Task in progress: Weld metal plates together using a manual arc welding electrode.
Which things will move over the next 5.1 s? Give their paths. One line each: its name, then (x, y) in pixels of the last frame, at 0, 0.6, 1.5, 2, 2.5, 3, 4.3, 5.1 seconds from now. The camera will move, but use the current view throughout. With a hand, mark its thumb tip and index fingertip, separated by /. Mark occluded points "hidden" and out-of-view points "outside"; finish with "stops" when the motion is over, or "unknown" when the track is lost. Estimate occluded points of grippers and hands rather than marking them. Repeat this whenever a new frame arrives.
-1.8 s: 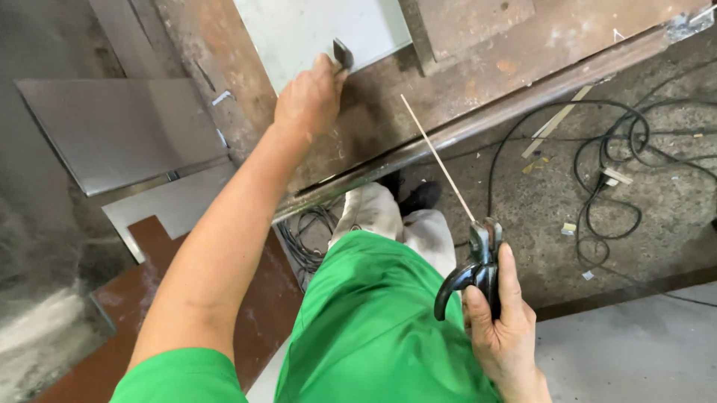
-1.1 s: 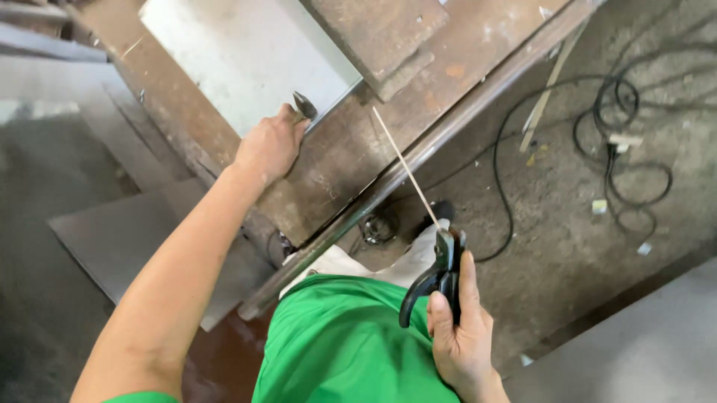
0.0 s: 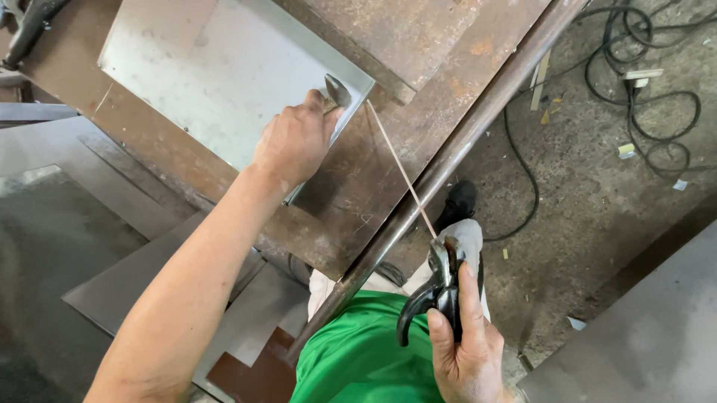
black electrode holder with welding rod: (444, 289) (439, 291) (433, 290) (434, 290) (433, 288) (444, 295) (496, 198) (488, 198)
small yellow-handled hammer: (330, 102) (327, 113) (328, 114) (328, 112) (327, 112) (327, 113) (320, 124) (318, 126)
left hand: (337, 111)/(314, 109) (335, 121)/(310, 123) (335, 122)/(308, 125) (335, 122)/(309, 124) (330, 124)/(312, 120) (335, 123)/(310, 126) (338, 130)/(313, 133) (336, 132)/(310, 135)
right hand: (436, 315)/(474, 270) (429, 319)/(462, 274) (424, 318)/(456, 272) (424, 318)/(457, 272) (422, 314)/(453, 267) (435, 319)/(470, 277) (486, 224)/(529, 175) (477, 223)/(516, 175)

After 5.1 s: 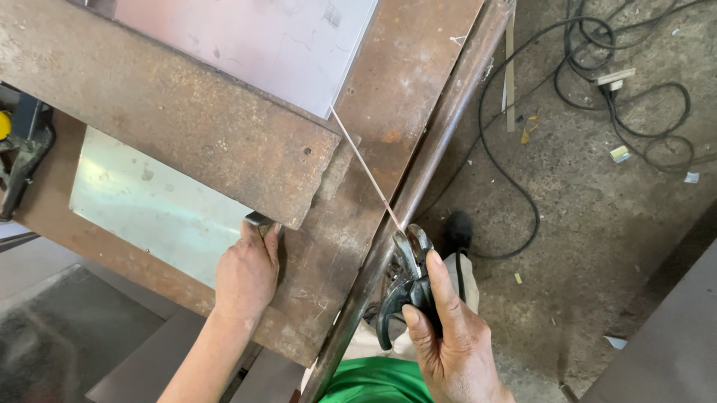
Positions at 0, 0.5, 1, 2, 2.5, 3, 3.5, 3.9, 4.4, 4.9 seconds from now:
black electrode holder with welding rod: (413, 284) (412, 285) (423, 292) (450, 380) outside outside outside outside outside outside
small yellow-handled hammer: (260, 225) (261, 225) (260, 225) (266, 207) (266, 203) (276, 203) (236, 271) (246, 264) stops
left hand: (276, 227)/(255, 232) (275, 227)/(256, 234) (275, 228)/(255, 229) (276, 214)/(257, 219) (276, 211)/(259, 211) (283, 212)/(264, 209) (244, 276)/(233, 278) (251, 269)/(239, 273) stops
right hand: (408, 311)/(436, 258) (405, 309)/(433, 253) (418, 320)/(452, 268) outside/(483, 362) outside/(476, 394) outside/(463, 393) outside outside/(378, 401) outside/(374, 399) outside/(373, 393)

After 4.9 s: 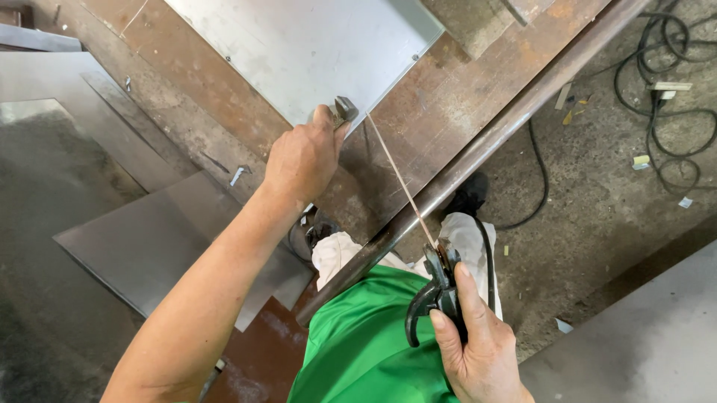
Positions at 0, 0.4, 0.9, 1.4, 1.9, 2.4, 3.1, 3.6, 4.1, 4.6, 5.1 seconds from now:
black electrode holder with welding rod: (444, 291) (444, 292) (443, 292) (451, 290) (448, 290) (457, 290) (679, 276) outside outside outside outside
small yellow-handled hammer: (339, 119) (340, 118) (338, 117) (339, 118) (337, 118) (337, 117) (334, 159) (528, 65) outside outside outside
left hand: (346, 126)/(320, 128) (345, 125)/(321, 127) (342, 129)/(320, 126) (338, 131)/(322, 127) (343, 129)/(320, 129) (342, 126)/(320, 128) (349, 158)/(332, 170) (538, 90)/(514, 69) outside outside outside
right hand: (434, 315)/(463, 269) (435, 316)/(465, 270) (434, 312)/(461, 262) (443, 316)/(475, 270) (442, 311)/(471, 265) (450, 314)/(483, 269) (672, 299)/(709, 244) outside outside outside outside

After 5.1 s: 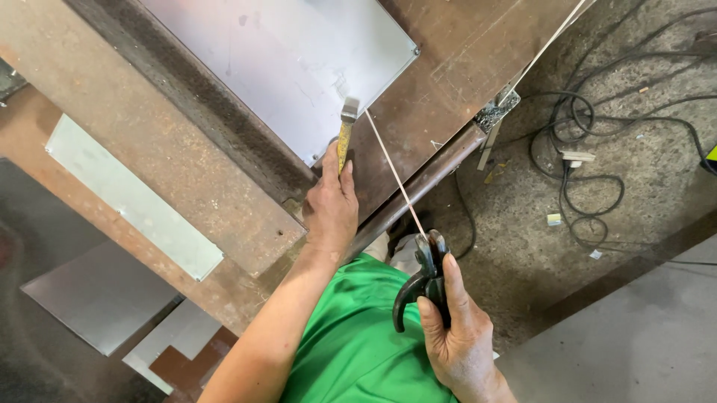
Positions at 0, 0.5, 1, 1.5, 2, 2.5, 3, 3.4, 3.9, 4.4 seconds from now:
black electrode holder with welding rod: (430, 280) (433, 281) (430, 279) (429, 278) (451, 279) (527, 325) (518, 394) outside outside (65, 398)
small yellow-handled hammer: (344, 137) (346, 134) (346, 135) (346, 137) (349, 133) (374, 213) (353, 348) outside outside (65, 361)
left hand: (349, 167)/(333, 141) (350, 166)/(336, 138) (350, 165)/(336, 137) (349, 165)/(338, 134) (353, 164)/(338, 139) (373, 237)/(359, 211) (361, 369)/(350, 354) outside outside (64, 377)/(73, 369)
right hand: (422, 302)/(452, 258) (423, 303)/(456, 259) (420, 302)/(451, 257) (422, 299)/(452, 256) (442, 300)/(477, 256) (513, 341)/(558, 296) outside/(531, 359) outside/(395, 387) outside outside/(64, 375)

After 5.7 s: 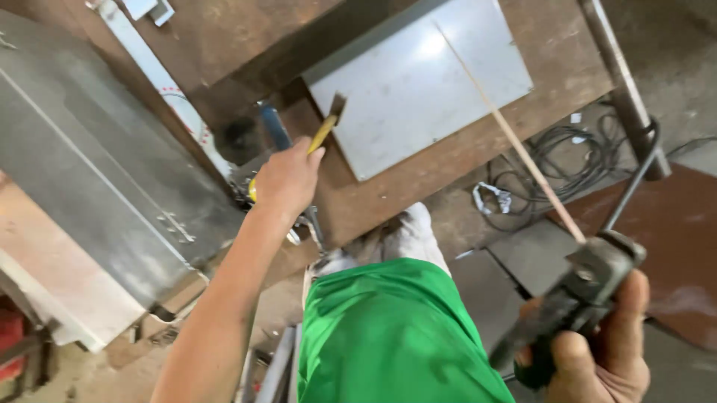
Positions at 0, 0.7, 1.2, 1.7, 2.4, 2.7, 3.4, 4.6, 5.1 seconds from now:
black electrode holder with welding rod: (569, 308) (348, 337) (302, 298) (290, 297) (270, 271) (252, 236) (255, 211) (252, 202) (252, 203)
small yellow-handled hammer: (323, 131) (314, 134) hidden hidden (306, 122) (304, 115) (261, 70) stops
left hand: (321, 149)/(308, 154) (268, 154)/(306, 130) unknown
right hand: (563, 336)/(638, 278) (336, 353)/(370, 329) (288, 319)/(317, 290) (279, 318)/(306, 286) (263, 298)/(277, 265) (244, 265)/(257, 229) (247, 245)/(261, 206) (243, 235)/(262, 197) (244, 234)/(263, 197)

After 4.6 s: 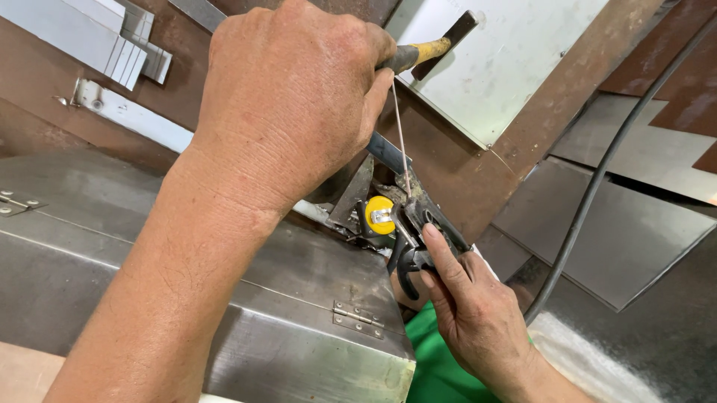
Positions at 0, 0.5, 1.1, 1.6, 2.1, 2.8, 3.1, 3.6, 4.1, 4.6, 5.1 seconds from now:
black electrode holder with welding rod: (416, 238) (416, 239) (418, 238) (428, 245) (431, 249) (467, 297) (467, 292) (469, 282) (468, 286) (466, 289) (475, 306)
small yellow-handled hammer: (420, 53) (422, 54) (421, 53) (422, 55) (422, 55) (461, 97) (469, 109) stops
left hand: (386, 74)/(382, 51) (386, 74)/(382, 51) (388, 78)/(378, 56) (391, 80)/(372, 60) (386, 78)/(368, 61) (403, 129)/(413, 106) (407, 137)/(419, 114) (408, 142)/(417, 114) (410, 142)/(424, 116) (409, 142)/(413, 119) (409, 141)/(413, 120)
right hand: (425, 282)/(431, 228) (425, 281)/(432, 226) (426, 276)/(433, 223) (434, 282)/(443, 230) (437, 288)/(446, 236) (476, 333)/(486, 286) (475, 329)/(484, 283) (475, 320)/(485, 272) (474, 322)/(487, 278) (475, 326)/(485, 280) (486, 341)/(492, 296)

